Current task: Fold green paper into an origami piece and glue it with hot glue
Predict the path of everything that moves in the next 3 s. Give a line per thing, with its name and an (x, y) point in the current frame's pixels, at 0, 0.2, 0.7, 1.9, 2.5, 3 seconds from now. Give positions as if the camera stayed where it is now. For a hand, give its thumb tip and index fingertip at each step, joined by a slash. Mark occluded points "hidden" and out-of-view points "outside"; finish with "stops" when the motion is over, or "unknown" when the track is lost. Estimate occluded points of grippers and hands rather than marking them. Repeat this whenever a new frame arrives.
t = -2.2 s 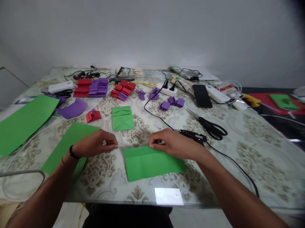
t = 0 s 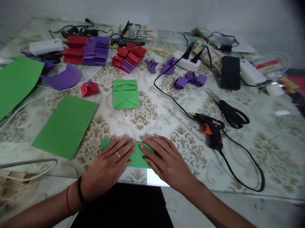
left hand: (127, 161)/(137, 150) (120, 162)/(136, 152) (117, 165)/(131, 154) (122, 163)/(130, 155) (121, 161)/(136, 154) (118, 161)/(138, 155)
right hand: (146, 157)/(140, 148) (146, 158)/(139, 151) (151, 161)/(141, 153) (157, 164)/(145, 157) (164, 167)/(154, 159) (170, 169)/(160, 160)

